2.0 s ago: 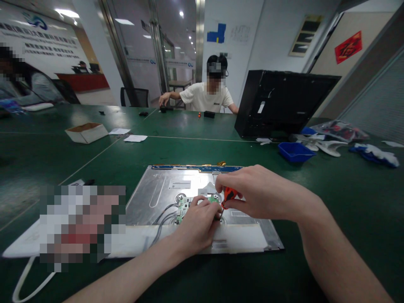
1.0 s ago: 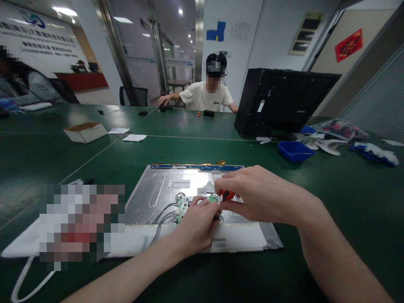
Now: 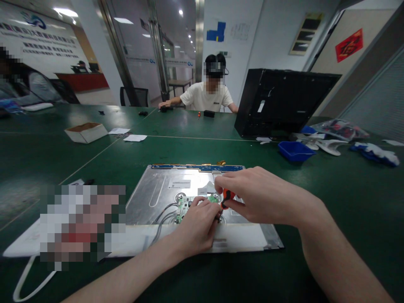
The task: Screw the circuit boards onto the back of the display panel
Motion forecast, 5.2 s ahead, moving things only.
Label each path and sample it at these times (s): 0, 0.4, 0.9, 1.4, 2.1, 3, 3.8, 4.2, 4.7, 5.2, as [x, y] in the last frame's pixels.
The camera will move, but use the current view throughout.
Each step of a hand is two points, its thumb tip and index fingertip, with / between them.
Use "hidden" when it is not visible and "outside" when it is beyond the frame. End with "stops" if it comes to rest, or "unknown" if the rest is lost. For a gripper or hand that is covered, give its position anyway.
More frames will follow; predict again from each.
right hand: [229, 199]/[227, 198] [229, 201]/[229, 199] [228, 202]/[227, 201] [228, 198]/[227, 196] [228, 201]/[225, 198] [229, 199]/[225, 196] [230, 201]/[228, 198] [225, 197]/[220, 188] [220, 197]/[217, 188] [226, 196]/[222, 189]

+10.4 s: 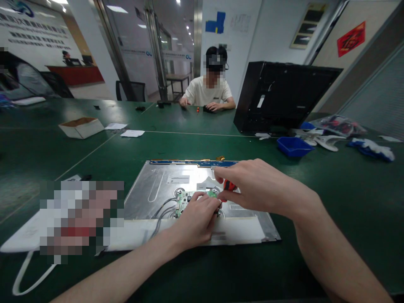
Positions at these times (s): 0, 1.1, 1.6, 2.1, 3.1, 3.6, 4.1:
right hand: [225, 193]/[227, 189] [224, 192]/[224, 186] [224, 191]/[220, 184] [225, 191]/[219, 185] [225, 190]/[220, 184] [224, 193]/[219, 185] [226, 196]/[220, 189]

